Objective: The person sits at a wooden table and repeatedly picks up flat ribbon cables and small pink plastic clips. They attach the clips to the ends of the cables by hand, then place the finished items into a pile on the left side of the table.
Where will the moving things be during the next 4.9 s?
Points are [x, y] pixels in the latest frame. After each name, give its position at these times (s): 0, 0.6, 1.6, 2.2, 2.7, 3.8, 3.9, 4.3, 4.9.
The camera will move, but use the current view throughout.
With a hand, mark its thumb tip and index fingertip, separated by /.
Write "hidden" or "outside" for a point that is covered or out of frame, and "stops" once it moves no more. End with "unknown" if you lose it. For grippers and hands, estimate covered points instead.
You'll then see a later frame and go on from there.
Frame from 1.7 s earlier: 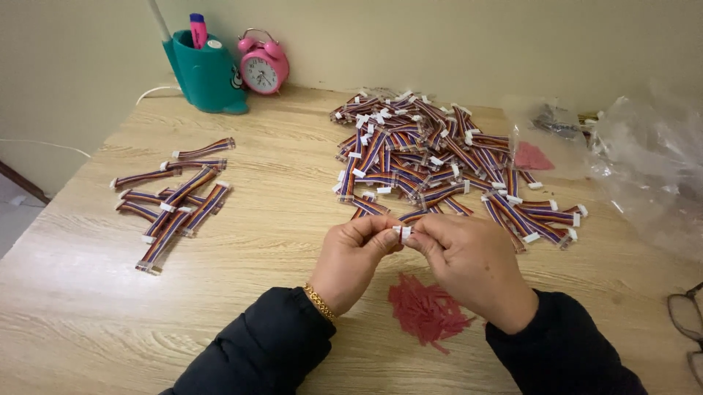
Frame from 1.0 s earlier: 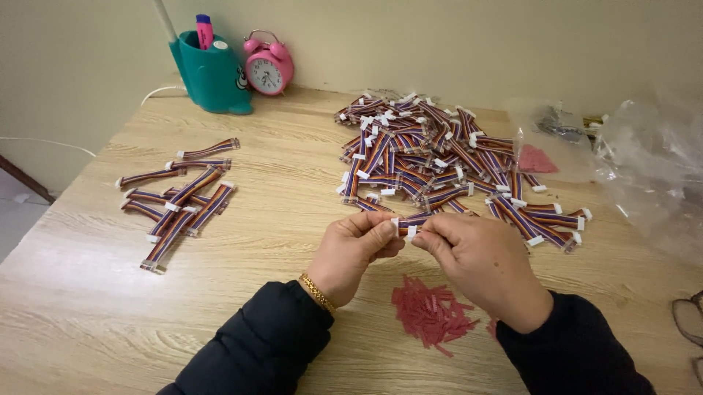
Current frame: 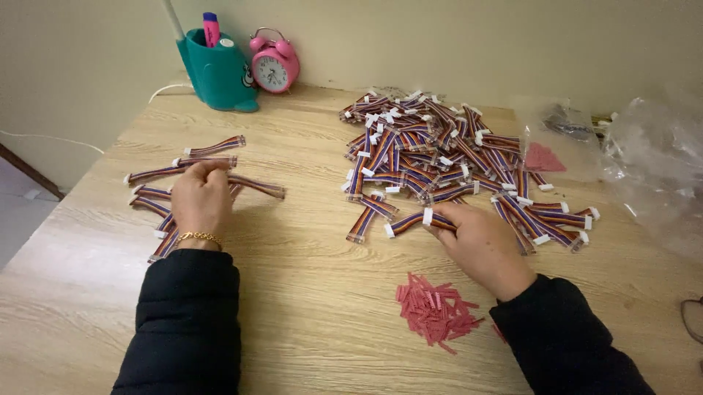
striped ribbon cable with white connector: [442, 222] [431, 229] [475, 203] [445, 229] [415, 268] [460, 218] [460, 218] [423, 243] [430, 236]
striped ribbon cable with white connector: [410, 222] [410, 222] [419, 220] [407, 202] [409, 208] [410, 212] [410, 213] [396, 229] [400, 228]
left hand: [219, 174]/[230, 168] [381, 229]/[389, 219] [396, 227]/[396, 217] [374, 213]/[375, 201] [378, 214]/[379, 204] [382, 218]/[384, 207] [383, 219]/[385, 208] [401, 233]/[396, 211] [405, 233]/[393, 213]
right hand: [436, 227]/[425, 211] [437, 240]/[425, 225] [444, 207]/[443, 204] [423, 252]/[429, 255] [399, 283]/[413, 275] [429, 227]/[426, 224] [429, 221]/[423, 222] [415, 247]/[403, 223] [404, 244]/[400, 223]

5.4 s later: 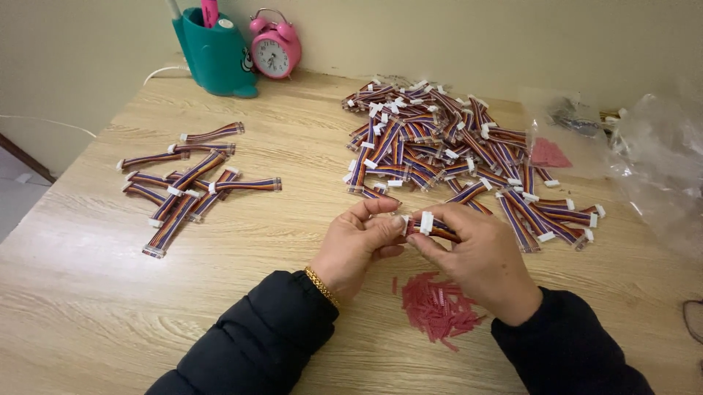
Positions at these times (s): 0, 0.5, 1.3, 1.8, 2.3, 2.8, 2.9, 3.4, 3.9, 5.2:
striped ribbon cable with white connector: [440, 228] [439, 232] [443, 218] [425, 233] [427, 229] [422, 237] [420, 236] [441, 211] [453, 220] [396, 274]
striped ribbon cable with white connector: [414, 225] [412, 224] [420, 227] [415, 234] [417, 232] [425, 226] [423, 224] [307, 147] [224, 211] [224, 211]
striped ribbon cable with white connector: hidden hidden hidden [373, 209] [373, 209] [373, 209] [373, 209] [373, 209] [373, 209] [413, 206]
left hand: [402, 220]/[395, 208] [402, 219]/[398, 210] [400, 220]/[402, 211] [413, 231]/[413, 221] [417, 227]/[416, 218] [407, 226]/[409, 218] [404, 227]/[405, 219] [271, 145]/[268, 137] [336, 212]/[334, 187] [383, 208]/[389, 200]
right hand: [413, 236]/[411, 214] [412, 234]/[406, 215] [437, 218]/[428, 210] [430, 230]/[435, 242] [431, 226]/[433, 240] [426, 231]/[431, 246] [421, 232]/[428, 246] [448, 209]/[442, 219] [440, 222]/[438, 211] [402, 283]/[405, 272]

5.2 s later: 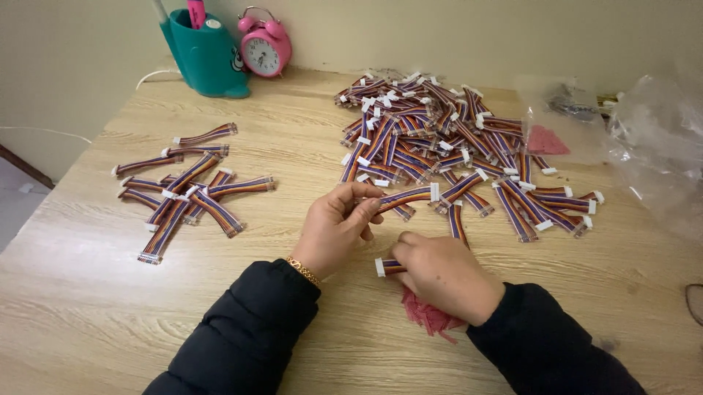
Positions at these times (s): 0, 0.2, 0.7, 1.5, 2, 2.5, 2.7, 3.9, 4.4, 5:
striped ribbon cable with white connector: [393, 267] [399, 243] [436, 214] [431, 211] [442, 215] [425, 226] [431, 221] [443, 207] [451, 204] [437, 226]
striped ribbon cable with white connector: [403, 197] [399, 198] [403, 220] [406, 204] [398, 208] [401, 221] [402, 217] [394, 240] [423, 228] [401, 210]
left hand: [377, 202]/[382, 193] [373, 201]/[378, 193] [400, 225]/[402, 218] [400, 217]/[404, 212] [378, 205]/[394, 197] [400, 213]/[398, 215] [393, 210]/[395, 213] [384, 212]/[382, 205] [421, 238]/[421, 211] [384, 200]/[390, 208]
right hand: [399, 276]/[403, 264] [407, 250]/[401, 246] [414, 220]/[406, 220] [407, 210]/[406, 234] [408, 223]/[411, 204] [409, 231]/[410, 210] [407, 225]/[411, 208] [422, 215]/[406, 210] [429, 205]/[425, 194] [401, 226]/[404, 206]

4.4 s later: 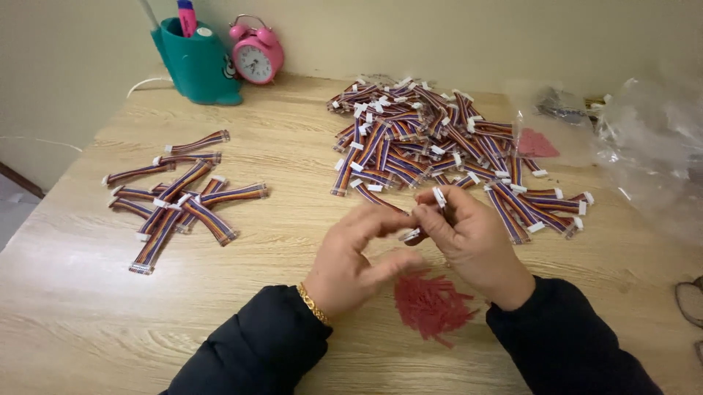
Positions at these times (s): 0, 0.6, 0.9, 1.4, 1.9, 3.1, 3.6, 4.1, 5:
striped ribbon cable with white connector: [445, 208] [431, 231] [427, 230] [429, 230] [428, 233] [428, 229] [428, 227] [427, 234] [433, 232]
striped ribbon cable with white connector: [416, 235] [396, 217] [398, 219] [402, 223] [402, 224] [402, 224] [399, 223] [404, 229] [407, 228]
left hand: [416, 243]/[415, 217] [379, 206]/[385, 214] [387, 216]/[388, 222] [396, 220]/[394, 228] [396, 220]/[396, 230] [393, 221]/[396, 229] [386, 221]/[392, 218] [397, 231]/[402, 224] [396, 228]/[403, 219]
right hand: [423, 210]/[419, 199] [396, 232]/[398, 212] [399, 232]/[400, 211] [403, 233]/[400, 213] [404, 237]/[399, 214] [405, 234]/[398, 206] [415, 229]/[419, 222] [411, 235]/[422, 244] [417, 228]/[424, 238]

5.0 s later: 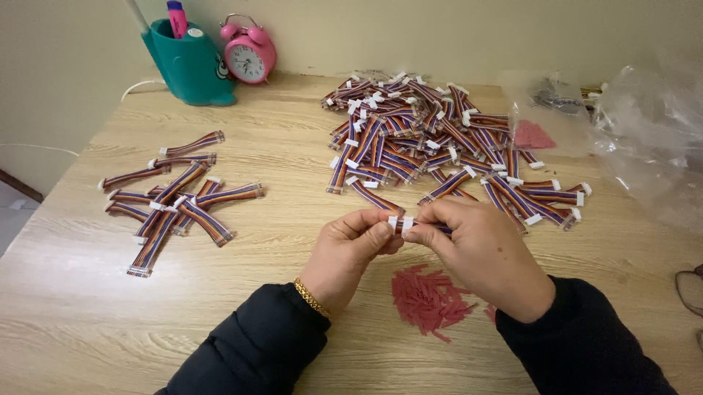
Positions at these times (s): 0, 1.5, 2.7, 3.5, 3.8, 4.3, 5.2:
striped ribbon cable with white connector: [426, 227] [422, 246] [424, 232] [441, 211] [439, 215] [444, 210] [435, 219]
striped ribbon cable with white connector: [399, 224] [233, 175] [249, 200] stops
striped ribbon cable with white connector: [376, 197] [376, 197] [387, 206] [408, 229] [410, 234] [416, 235] [405, 239]
left hand: [390, 224]/[397, 216] [198, 158]/[207, 147] [361, 199]/[360, 197] [391, 217]/[405, 214] [403, 224]/[411, 220] [407, 226]/[408, 226] [403, 226]/[404, 227]
right hand: [409, 224]/[417, 233] [407, 266]/[418, 252] [406, 249]/[401, 248] [418, 228]/[412, 227] [421, 224]/[415, 218] [421, 216]/[414, 208] [410, 228]/[403, 206]

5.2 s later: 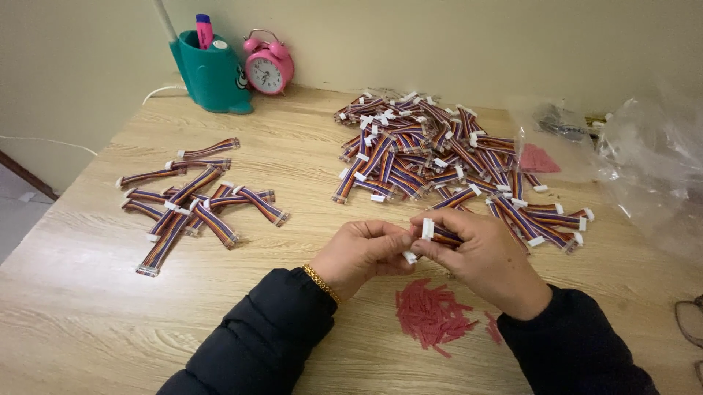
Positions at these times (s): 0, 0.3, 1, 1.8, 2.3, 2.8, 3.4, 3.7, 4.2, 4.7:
striped ribbon cable with white connector: [443, 235] [441, 237] [437, 238] [440, 241] [444, 237] [427, 236] [430, 232] [427, 235] [420, 232] [469, 220]
striped ribbon cable with white connector: [413, 252] [413, 253] [409, 235] [412, 235] [417, 227] [412, 234] [414, 228] [421, 225] [387, 197] [325, 195]
left hand: [410, 240]/[410, 241] [410, 240]/[413, 237] [402, 234]/[404, 216] [404, 233]/[401, 215] [397, 229]/[400, 218] [408, 235]/[409, 223] [405, 231]/[409, 217] [406, 233]/[407, 218] [375, 199]/[378, 186] [277, 171]/[267, 150]
right hand: [418, 241]/[412, 220] [418, 244]/[408, 221] [421, 247]/[412, 222] [411, 244]/[403, 225] [429, 238]/[427, 237] [415, 236]/[435, 249] [421, 233]/[435, 243] [418, 237]/[430, 244] [412, 232]/[420, 240] [444, 231]/[458, 220]

